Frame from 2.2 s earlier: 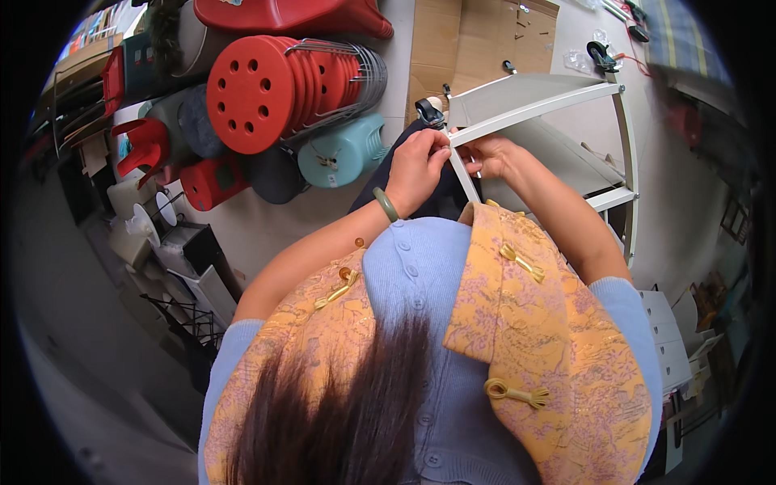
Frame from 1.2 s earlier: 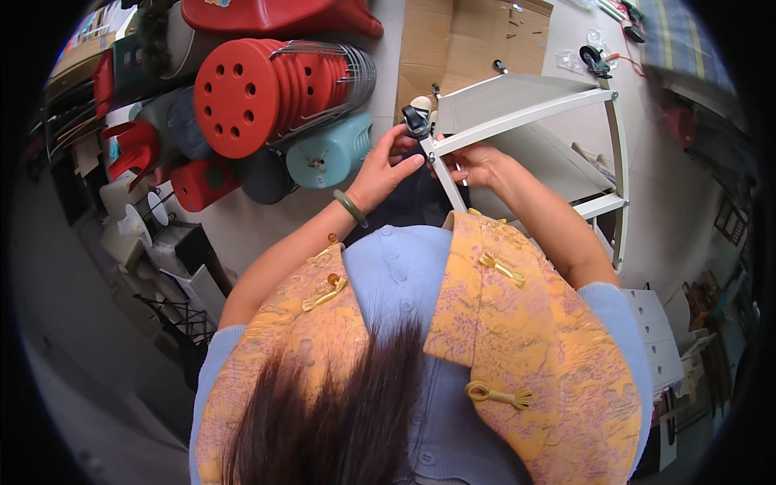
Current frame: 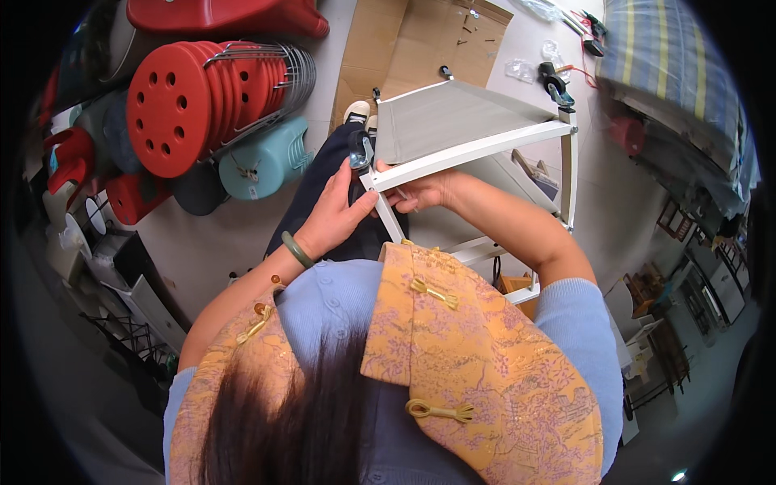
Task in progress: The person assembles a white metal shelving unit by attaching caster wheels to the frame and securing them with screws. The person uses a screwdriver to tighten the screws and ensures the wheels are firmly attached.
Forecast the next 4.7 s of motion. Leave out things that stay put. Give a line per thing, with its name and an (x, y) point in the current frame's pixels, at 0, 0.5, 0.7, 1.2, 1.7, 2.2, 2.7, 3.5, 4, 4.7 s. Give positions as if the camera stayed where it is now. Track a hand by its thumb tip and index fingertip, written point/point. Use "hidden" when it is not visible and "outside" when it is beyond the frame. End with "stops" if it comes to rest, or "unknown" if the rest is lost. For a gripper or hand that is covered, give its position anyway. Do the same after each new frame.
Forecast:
left hand: (373, 194)/(358, 153) (379, 203)/(364, 158) (378, 202)/(361, 158) (377, 196)/(364, 167) (386, 205)/(364, 201) (374, 195)/(362, 198) (375, 197)/(361, 198) (374, 198)/(360, 203) (373, 196)/(361, 199) (370, 191)/(357, 190)

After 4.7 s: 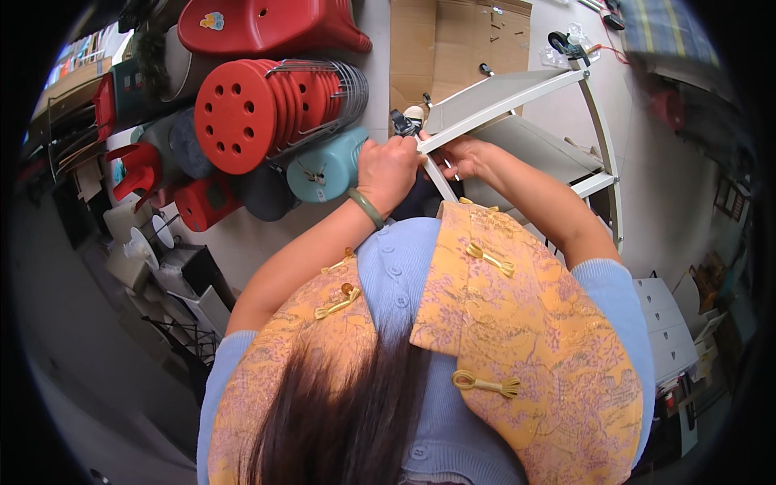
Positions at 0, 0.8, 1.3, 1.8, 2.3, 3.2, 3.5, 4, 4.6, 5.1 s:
white metal shelving cart with casters: (524, 145) (524, 145) (524, 145) (541, 161) (536, 149) (509, 138) stops
left hand: (421, 158)/(409, 158) (424, 159)/(417, 157) (422, 159)/(415, 156) (412, 158)/(405, 152) (412, 165)/(407, 160) (417, 173)/(422, 160) (422, 172)/(412, 161) (418, 173)/(425, 157) (419, 172)/(423, 160) (425, 171)/(413, 163)
right hand: (418, 130)/(419, 152) (419, 131)/(420, 150) (416, 134)/(417, 153) (403, 134)/(409, 150) (402, 141)/(415, 159) (415, 149)/(430, 165) stops

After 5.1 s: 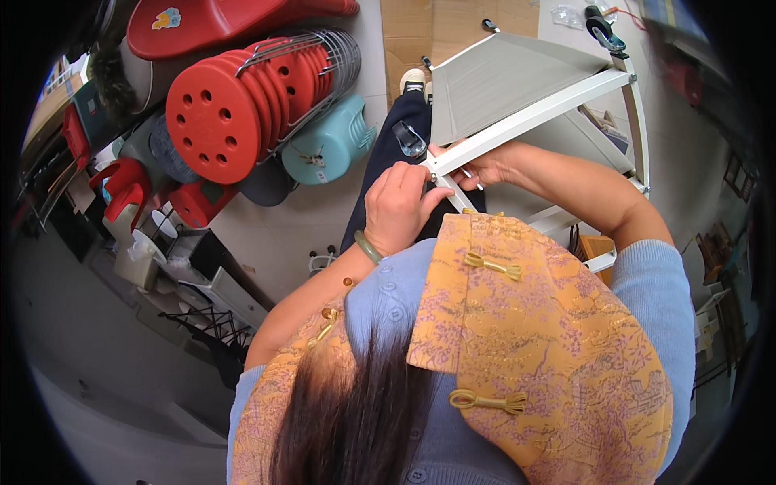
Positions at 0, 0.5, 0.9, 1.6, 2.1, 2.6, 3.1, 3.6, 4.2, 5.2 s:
white metal shelving cart with casters: (538, 136) (538, 137) (537, 137) (540, 139) (541, 145) (540, 154) (529, 154) (532, 156) (541, 149) (529, 152)
silver hex key: (473, 179) (472, 180) (471, 179) (473, 179) (487, 181) (507, 169) (472, 158) (463, 159) (460, 154) (482, 137)
small metal screw: (433, 177) (431, 177) (430, 177) (440, 178) (440, 178) (440, 178) (442, 174) (435, 177) (437, 176) (453, 157)
left hand: (441, 187)/(428, 180) (436, 183)/(433, 182) (437, 183)/(424, 181) (423, 185)/(413, 173) (438, 145)/(457, 151) (450, 128)/(466, 133) (462, 127)/(480, 130) (467, 126)/(481, 129) (469, 120)/(484, 121) (464, 115)/(484, 118)
right hand: (425, 145)/(445, 164) (424, 146)/(445, 164) (424, 146)/(443, 167) (429, 142)/(435, 168) (455, 142)/(454, 157) (509, 174)/(504, 167) (474, 161)/(482, 156) (468, 161)/(470, 160) (468, 156)/(470, 157) (476, 111)/(478, 144)

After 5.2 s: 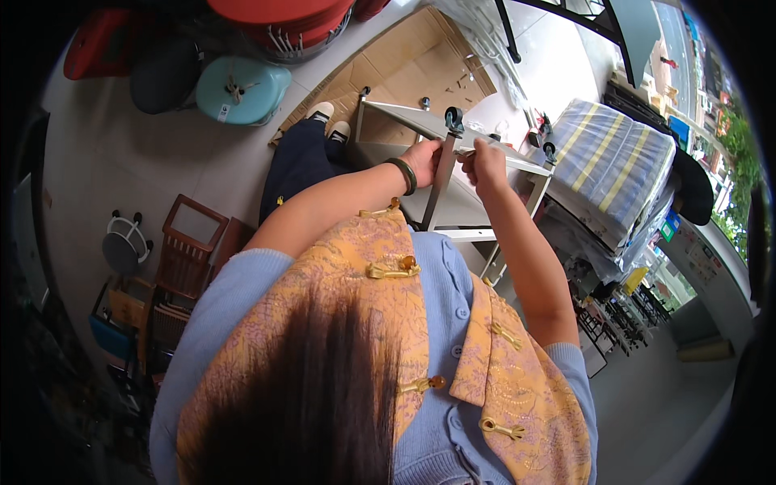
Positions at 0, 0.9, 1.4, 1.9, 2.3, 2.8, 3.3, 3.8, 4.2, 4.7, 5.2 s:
silver hex key: (466, 154) (453, 165) (455, 156) (472, 161) (455, 173) (459, 170) (463, 167) (459, 166) (456, 165) (454, 168) (452, 170)
right hand: (476, 138)/(459, 157) (444, 177)/(462, 160) (457, 179)/(456, 154) (483, 150)/(475, 151) (456, 193)/(457, 194) (428, 163)/(436, 156) (472, 181)/(475, 182) (435, 129)/(445, 128) (464, 182)/(467, 185) (444, 116)/(459, 121) (447, 188)/(455, 188)

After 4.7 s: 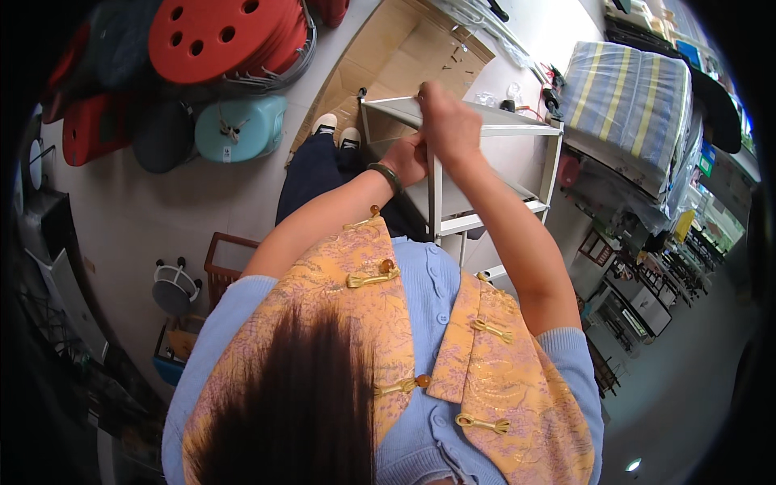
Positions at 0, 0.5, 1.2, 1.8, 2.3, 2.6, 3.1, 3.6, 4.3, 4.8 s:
silver hex key: (446, 152) (443, 156) (453, 135) (462, 116) (447, 139) (440, 137) (420, 156) (416, 159) (447, 139) (443, 137)
left hand: (427, 130)/(440, 129) (423, 125)/(434, 127) (434, 143)/(444, 143) (426, 127)/(439, 129) (428, 127)/(441, 128) (425, 125)/(440, 129) (431, 149)/(439, 134) (426, 135)/(424, 145) (428, 126)/(443, 129) (428, 126)/(443, 128)
right hand: (415, 103)/(432, 102) (442, 176)/(451, 174) (419, 139)/(428, 129) (454, 127)/(454, 108) (447, 142)/(465, 145) (442, 138)/(448, 160) (442, 138)/(425, 147) (438, 137)/(420, 149) (451, 145)/(455, 144) (450, 144)/(452, 146)

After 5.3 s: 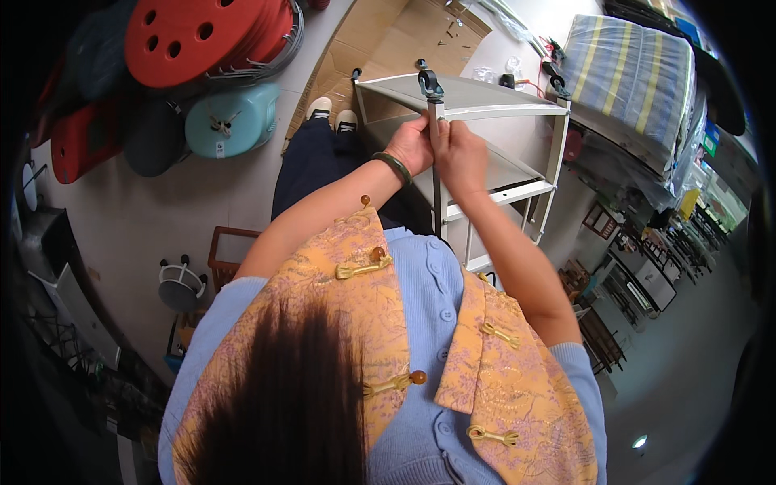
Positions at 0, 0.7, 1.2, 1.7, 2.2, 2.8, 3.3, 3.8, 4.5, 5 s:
silver hex key: hidden hidden (490, 134) (454, 139) (444, 124) (443, 122) (441, 122) (438, 122) (492, 139) (540, 155)
left hand: (428, 110)/(444, 113) (430, 111)/(443, 120) (430, 122)/(439, 126) (437, 128)/(427, 114) (428, 126)/(422, 111) (433, 127)/(426, 113) (431, 127)/(426, 113) (427, 127)/(423, 113) stops
right hand: (441, 124)/(450, 139) (439, 121)/(437, 141) (500, 124)/(480, 138) (455, 143)/(447, 147) (444, 130)/(448, 128) (450, 131)/(451, 126) (449, 130)/(449, 129) (438, 125)/(443, 129) (494, 140)/(488, 139) (541, 158)/(535, 159)

